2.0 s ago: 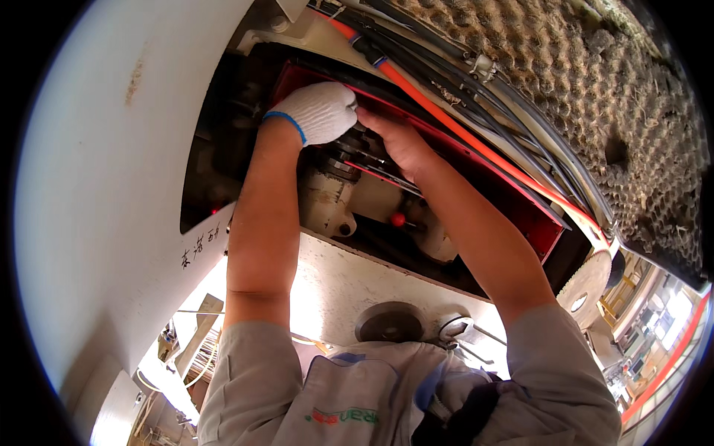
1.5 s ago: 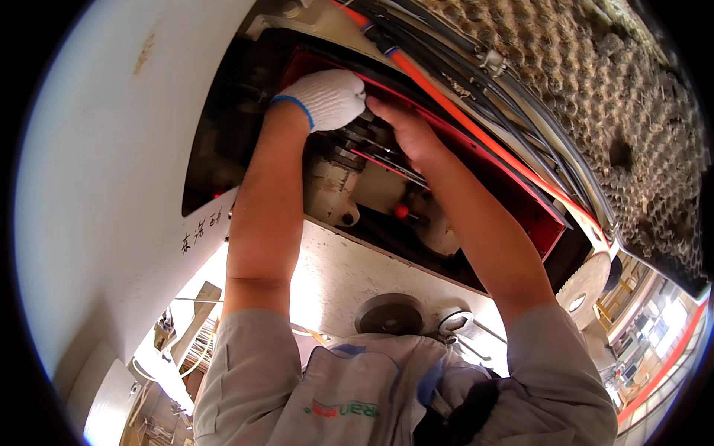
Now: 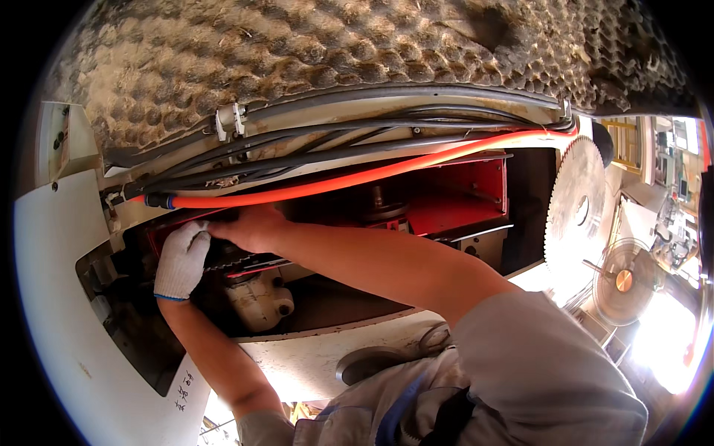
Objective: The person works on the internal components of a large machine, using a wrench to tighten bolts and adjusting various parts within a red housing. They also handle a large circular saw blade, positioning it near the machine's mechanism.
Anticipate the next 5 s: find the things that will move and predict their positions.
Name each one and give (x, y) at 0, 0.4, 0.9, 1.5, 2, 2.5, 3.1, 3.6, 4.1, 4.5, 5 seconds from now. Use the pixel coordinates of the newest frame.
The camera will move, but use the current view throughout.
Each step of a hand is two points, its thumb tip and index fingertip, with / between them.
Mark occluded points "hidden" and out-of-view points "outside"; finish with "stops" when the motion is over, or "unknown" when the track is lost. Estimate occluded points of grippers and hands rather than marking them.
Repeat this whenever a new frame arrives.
left hand: (204, 235)/(207, 227) (204, 235)/(206, 229) (207, 233)/(211, 227) (212, 230)/(217, 224) (213, 230)/(219, 227) (214, 231)/(218, 224) (213, 231)/(218, 227) (213, 229)/(218, 225) (213, 228)/(218, 227) (212, 228)/(218, 226) (229, 265)/(220, 244)
right hand: (207, 226)/(225, 202) (209, 228)/(221, 201) (218, 217)/(226, 208) (224, 220)/(228, 207) (222, 217)/(226, 206) (224, 215)/(231, 199) (220, 218)/(226, 204) (227, 214)/(233, 201) (227, 214)/(234, 202) (226, 214)/(234, 207) (234, 230)/(238, 222)

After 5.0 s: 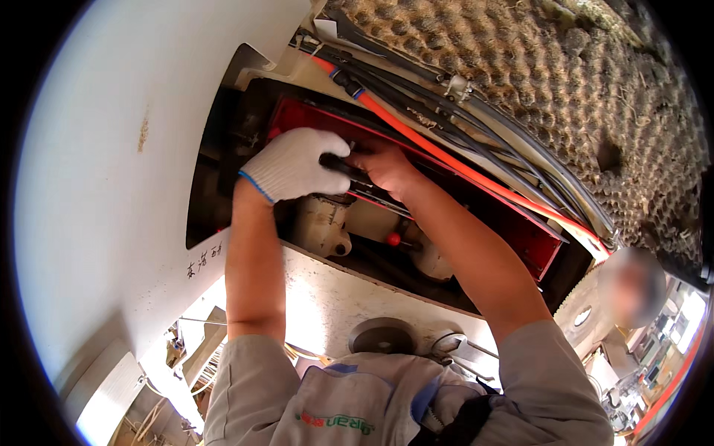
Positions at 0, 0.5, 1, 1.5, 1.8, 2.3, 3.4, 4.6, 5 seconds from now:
steel hex arbor nut: (350, 154) (356, 160) (355, 169) (355, 179) (355, 186) (355, 186) hidden hidden hidden
large flat dark ring spanner: hidden (477, 353) (477, 353) (473, 331) (474, 337) (533, 358) (326, 101) (344, 112) (364, 136)
slim chrome ring wrench: hidden (468, 373) (468, 373) (462, 366) (464, 371) (467, 364) (469, 343) stops
left hand: (341, 179)/(338, 158) (339, 169)/(338, 158) (430, 304)/(429, 292) (488, 341)/(489, 333) (477, 349)/(490, 340) (508, 356)/(527, 351) (360, 128)/(353, 121) (368, 133)/(362, 130) (383, 152)/(379, 139)
right hand: (343, 158)/(344, 154) (344, 147)/(362, 149) (491, 360)/(497, 355) (465, 368)/(469, 366) (467, 373)/(470, 371) (472, 373)/(475, 372) (471, 361)/(475, 356) stops

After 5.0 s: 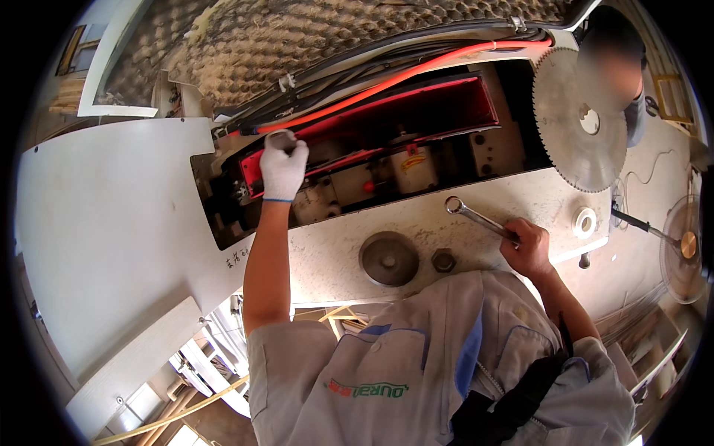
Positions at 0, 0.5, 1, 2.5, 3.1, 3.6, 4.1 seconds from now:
large flat dark ring spanner: (282, 143) (268, 148) (232, 171) (366, 128) (378, 149) (380, 151) hidden
slim chrome ring wrench: (486, 222) (485, 224) (399, 152) (299, 124) (305, 140) (318, 138) (262, 175)
left hand: (300, 141)/(291, 137) (289, 145)/(284, 144) (249, 154)/(241, 155) (372, 133)/(370, 127) (381, 126)/(379, 118) (381, 125)/(380, 116) (364, 121)/(365, 110)
right hand: (510, 238)/(511, 231) (510, 240)/(509, 232) (444, 177)/(445, 173) (294, 128)/(298, 127) (302, 150)/(300, 143) (307, 149)/(306, 141) (251, 167)/(271, 171)

